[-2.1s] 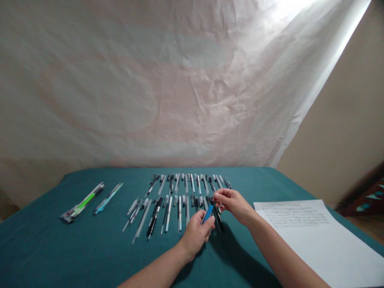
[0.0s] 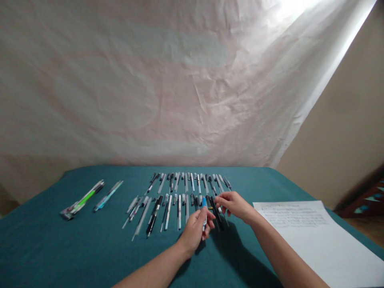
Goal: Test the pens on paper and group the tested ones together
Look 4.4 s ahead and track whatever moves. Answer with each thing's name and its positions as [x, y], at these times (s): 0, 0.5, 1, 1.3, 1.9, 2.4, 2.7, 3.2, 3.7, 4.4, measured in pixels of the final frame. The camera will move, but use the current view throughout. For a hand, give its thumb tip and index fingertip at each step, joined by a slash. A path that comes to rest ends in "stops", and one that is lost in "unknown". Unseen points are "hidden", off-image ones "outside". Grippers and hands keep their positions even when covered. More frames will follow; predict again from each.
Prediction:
blue pen: [204, 213] [223, 207] [229, 215] [227, 216] [223, 218] [221, 217] [227, 218] stops
pen with teal grip: [109, 197] [109, 197] [109, 197] [109, 197] [109, 197] [103, 193] [119, 187] [193, 197] [213, 228] [211, 223]
pale green translucent pen barrel: [118, 186] [118, 186] [118, 186] [118, 186] [115, 187] [113, 187] [126, 180] [196, 183] [217, 211] [214, 207]
left hand: [206, 208]/[214, 218] [208, 211]/[217, 219] [208, 210]/[218, 221] [203, 204]/[213, 214] [137, 186]/[136, 183] [117, 193]/[115, 192] [124, 186]/[126, 182] [193, 190]/[197, 192] [216, 213]/[219, 218] [212, 213]/[214, 220]
right hand: [215, 200]/[216, 206] [222, 193]/[225, 200] [222, 205]/[226, 208] [223, 205]/[226, 206] [224, 204]/[227, 206] [222, 204]/[226, 210] [226, 207]/[229, 212] [227, 209]/[229, 213] [211, 198]/[218, 204] [216, 196]/[212, 199]

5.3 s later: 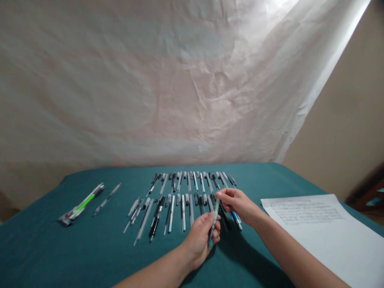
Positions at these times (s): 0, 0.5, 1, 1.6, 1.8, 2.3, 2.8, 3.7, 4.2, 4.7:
pen with teal grip: [214, 222] [214, 220] [215, 222] [214, 222] [213, 222] [216, 227] [216, 228] [217, 228] [215, 231] [220, 227]
pale green translucent pen barrel: [217, 206] [217, 205] [217, 206] [217, 207] [217, 203] [227, 190] [235, 196] [232, 200] stops
white pen refill: hidden hidden hidden hidden hidden [223, 205] [221, 205] [220, 207] [241, 202] [239, 212]
left hand: [215, 212]/[219, 218] [215, 211]/[219, 218] [215, 211]/[219, 219] [214, 210]/[219, 216] [215, 211]/[218, 217] [220, 214]/[225, 214] stops
right hand: [218, 194]/[218, 199] [219, 193]/[215, 196] [218, 194]/[219, 200] [216, 194]/[219, 199] [219, 192]/[215, 192] [230, 182]/[225, 177] [231, 195]/[232, 194] [222, 200]/[219, 206] [233, 186]/[237, 194] [233, 196]/[235, 202]

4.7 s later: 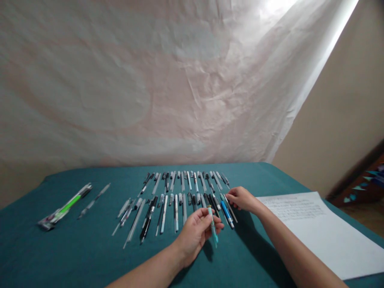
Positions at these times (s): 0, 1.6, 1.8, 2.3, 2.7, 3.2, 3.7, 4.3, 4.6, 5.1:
pen with teal grip: [213, 226] [235, 213] stops
clear pen with grey grip: [95, 201] [95, 201] [95, 201] [95, 201] [94, 198] [180, 196] [195, 198] [197, 203] [198, 204] [199, 207]
frosted clear pen barrel: [105, 189] [105, 189] [105, 189] [105, 189] [136, 188] [188, 186] [201, 190] [201, 195] stops
right hand: [226, 195]/[228, 201] [231, 202]/[235, 205] [229, 201]/[233, 206] [222, 197]/[227, 202] [211, 193]/[215, 197] [202, 183]/[201, 190] [205, 182]/[207, 190] [202, 184]/[204, 190] [205, 187]/[201, 188] [205, 185]/[200, 188]

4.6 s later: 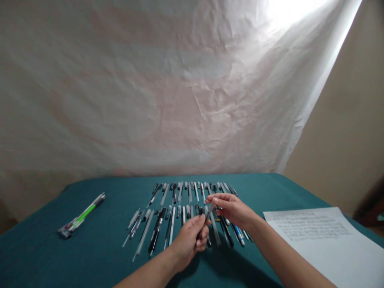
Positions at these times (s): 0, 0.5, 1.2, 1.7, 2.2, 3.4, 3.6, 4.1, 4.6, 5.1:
clear pen with grey grip: [207, 218] [208, 221] [208, 222] [206, 225] [208, 228] [209, 230] [209, 229] [210, 231] stops
frosted clear pen barrel: [211, 207] [211, 207] [212, 209] [212, 208] [220, 198] [241, 209] [243, 213] stops
left hand: [205, 215]/[210, 225] [208, 220]/[211, 229] [207, 219]/[211, 227] [206, 218]/[211, 227] [209, 221]/[213, 230] [210, 222]/[214, 231] [210, 223]/[214, 231] [211, 223]/[215, 232] [211, 223]/[214, 231] [215, 227]/[216, 231]
right hand: [214, 200]/[209, 201] [214, 198]/[209, 200] [211, 199]/[213, 204] [214, 200]/[208, 197] [223, 190]/[216, 187] [237, 204]/[236, 202] [228, 203]/[225, 204] [226, 197]/[223, 201] [231, 187]/[230, 189] [214, 207]/[214, 209]

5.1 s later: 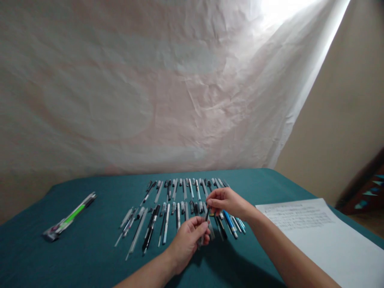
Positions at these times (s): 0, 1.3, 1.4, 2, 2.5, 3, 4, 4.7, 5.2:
clear pen with grey grip: [203, 229] [203, 226] [203, 226] [248, 209] [249, 219] [248, 226] [248, 226] hidden hidden
black pen: hidden hidden hidden hidden hidden hidden [84, 210] [165, 189] [172, 199]
left hand: [208, 222]/[209, 226] [208, 222]/[210, 224] [208, 222]/[211, 223] [207, 222]/[210, 223] [208, 225]/[211, 224] [186, 198]/[190, 198] [97, 205]/[92, 203] [167, 188]/[167, 191] [178, 200]/[176, 201]
right hand: [207, 202]/[208, 205] [209, 213]/[209, 217] [203, 217]/[203, 220] [240, 203]/[247, 206] [240, 210]/[242, 209] [240, 205]/[241, 206] [226, 209]/[229, 212] [174, 186]/[181, 197] [176, 188]/[186, 198]

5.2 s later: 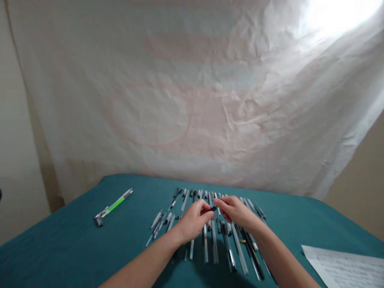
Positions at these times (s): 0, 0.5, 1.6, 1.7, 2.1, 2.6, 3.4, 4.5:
black pen: [209, 210] [213, 216] [215, 220] [216, 221] [216, 222] [216, 222] [192, 202] [154, 205]
left hand: [215, 213]/[212, 213] [218, 214]/[218, 220] [220, 221]/[220, 226] [221, 221]/[220, 226] [221, 221]/[220, 227] [222, 222]/[220, 227] [200, 202]/[200, 202] unknown
right hand: [214, 199]/[222, 212] [220, 208]/[222, 215] [221, 213]/[227, 223] [222, 216]/[227, 223] [225, 219]/[223, 218] [224, 219]/[226, 220] [214, 205]/[215, 203] [164, 192]/[165, 190]

